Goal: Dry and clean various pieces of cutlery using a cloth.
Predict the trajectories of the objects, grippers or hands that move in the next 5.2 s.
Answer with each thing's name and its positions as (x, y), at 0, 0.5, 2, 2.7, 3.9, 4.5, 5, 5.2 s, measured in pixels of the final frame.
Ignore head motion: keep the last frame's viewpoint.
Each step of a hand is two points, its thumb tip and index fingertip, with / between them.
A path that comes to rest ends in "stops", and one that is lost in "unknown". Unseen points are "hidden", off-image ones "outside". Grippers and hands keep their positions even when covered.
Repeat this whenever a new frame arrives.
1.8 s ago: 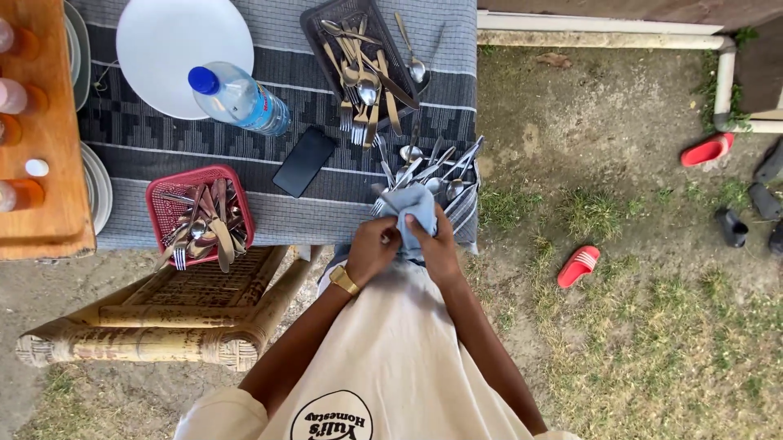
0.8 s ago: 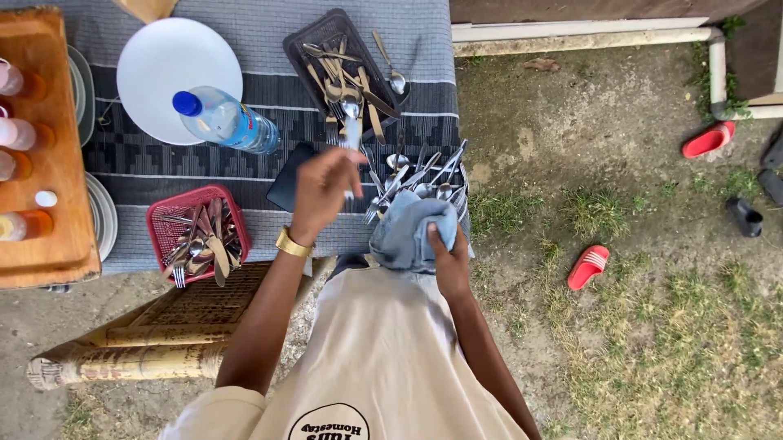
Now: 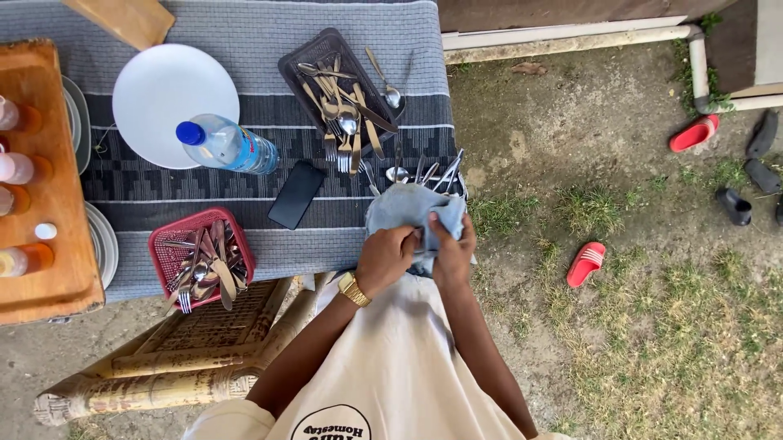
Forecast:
light blue cloth: (416, 218) (447, 239) (438, 226) (447, 226) (479, 198) (423, 225) (416, 216) (413, 221)
silver cutlery piece: (416, 241) (386, 220) (426, 192) hidden hidden hidden hidden (396, 190)
left hand: (412, 236)/(410, 241) (386, 216)/(388, 230) (430, 209)/(422, 210) (426, 195)/(434, 180) (399, 192)/(411, 174) (407, 206)/(408, 199) (393, 208)/(391, 207) (376, 213)/(376, 208)
right hand: (434, 218)/(448, 208) (487, 234)/(494, 228) (427, 227)/(433, 212) (460, 226)/(465, 208) (521, 204)/(532, 192) (426, 226)/(428, 199) (421, 223)/(416, 195) (427, 230)/(422, 203)

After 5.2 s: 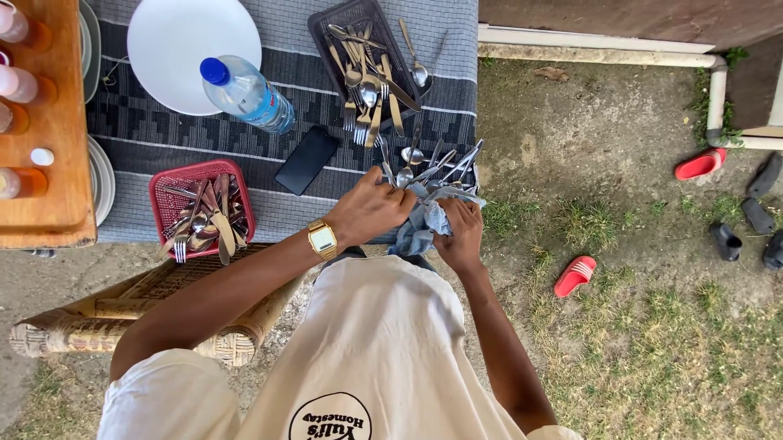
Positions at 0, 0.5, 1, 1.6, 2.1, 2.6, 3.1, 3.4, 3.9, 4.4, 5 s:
light blue cloth: (427, 219) (428, 220) (419, 226) (437, 220) (433, 222) (414, 244) (480, 268) (502, 268) (483, 252) (436, 224) (431, 238)
silver cutlery piece: (416, 186) (363, 177) (385, 156) (415, 128) (411, 169) (359, 69) hidden hidden hidden hidden hidden
silver spoon: hidden hidden hidden hidden hidden hidden (381, 183) (381, 187) (362, 202) (479, 189) (434, 179)
left hand: (393, 206)/(394, 201) (362, 194)/(368, 189) (377, 210)/(395, 197) (387, 178)/(393, 171) (423, 205)/(420, 202) (374, 90)/(368, 92) (396, 213)/(374, 202) (387, 212)/(369, 201) (355, 220)/(348, 224) (420, 221)/(427, 203) (439, 200)/(441, 194)
right hand: (440, 230)/(440, 202) (445, 226)/(446, 207) (423, 234)/(420, 210) (462, 208)/(453, 209) (422, 222)/(422, 216) (430, 247)/(427, 245) (547, 271)/(535, 265) (574, 276)/(557, 270) (544, 247)/(521, 234) (443, 214)/(452, 187) (433, 222)/(432, 215)

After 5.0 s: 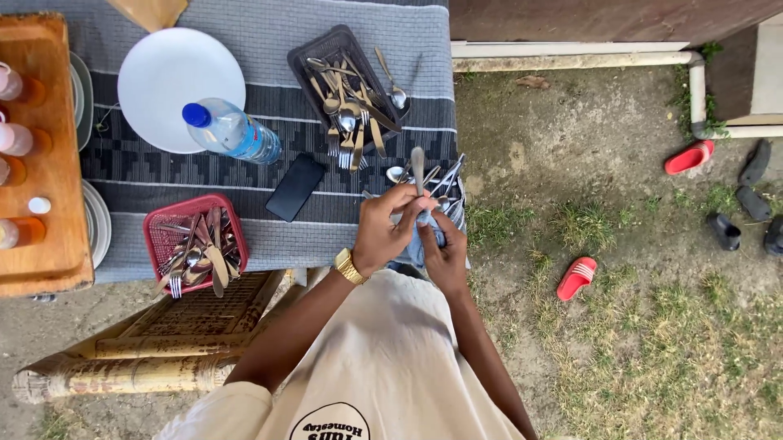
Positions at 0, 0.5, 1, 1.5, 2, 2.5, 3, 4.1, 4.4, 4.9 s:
light blue cloth: (422, 240) (422, 240) (431, 228) (421, 243) (449, 226) (452, 222) (437, 229) (462, 243) (455, 242) (466, 242)
silver spoon: (418, 181) (410, 199) (405, 184) (413, 194) (445, 199) (456, 220) (479, 209) (380, 151) (348, 104) hidden
left hand: (423, 200)/(424, 194) (419, 213)/(421, 201) (407, 188)/(410, 179) (415, 200)/(419, 190) (432, 217)/(430, 211) (444, 229)/(429, 216) (430, 234)/(426, 227) (358, 179)/(354, 181) (356, 123)/(353, 124) (413, 202)/(408, 186)
right hand: (423, 223)/(421, 217) (424, 224)/(421, 219) (456, 206)/(450, 203) (416, 217)/(420, 223) (481, 221)/(472, 202) (474, 212)/(466, 214) (449, 214)/(446, 214) (510, 231)/(500, 234) (495, 233)/(485, 235) (513, 243)/(511, 248)

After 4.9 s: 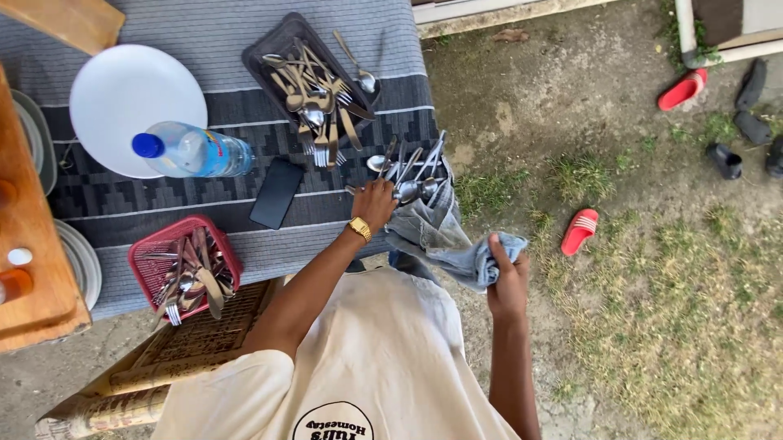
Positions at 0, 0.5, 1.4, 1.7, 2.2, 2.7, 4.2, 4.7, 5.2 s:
light blue cloth: (450, 244) (443, 242) (439, 230) (431, 244) (433, 246) (426, 241) (419, 231) (427, 234) (468, 224)
silver spoon: hidden hidden hidden hidden (388, 167) (384, 156) (396, 211) (454, 200) (418, 229)
left hand: (396, 203)/(389, 187) (383, 194)/(382, 186) (385, 200)/(380, 184) (376, 210)/(372, 199) (414, 193)/(401, 193) (392, 179)/(391, 178) (401, 238)/(406, 220) (416, 237)/(414, 228) (393, 265)/(384, 274)
right hand: (499, 240)/(496, 245) (488, 234)/(483, 236) (484, 214)/(474, 209) (475, 241)/(466, 237) (473, 246)/(464, 244) (462, 235)/(453, 229) (419, 221)/(418, 203) (428, 216)/(432, 211) (519, 199)/(518, 196)

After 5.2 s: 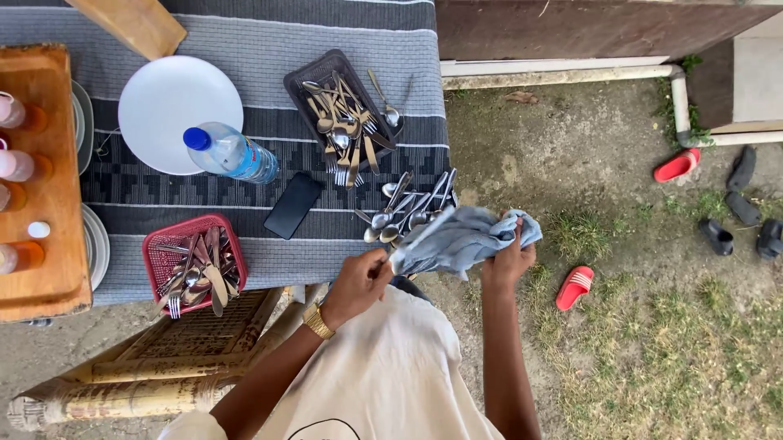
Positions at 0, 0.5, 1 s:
light blue cloth: (467, 240) (428, 232) (446, 240)
silver spoon: (422, 235) (406, 252) (324, 129)
left hand: (396, 267)/(386, 275) (405, 259)/(391, 267) (328, 157)/(328, 170)
right hand: (517, 219)/(515, 216) (451, 217)/(472, 206) (487, 229)/(490, 221)

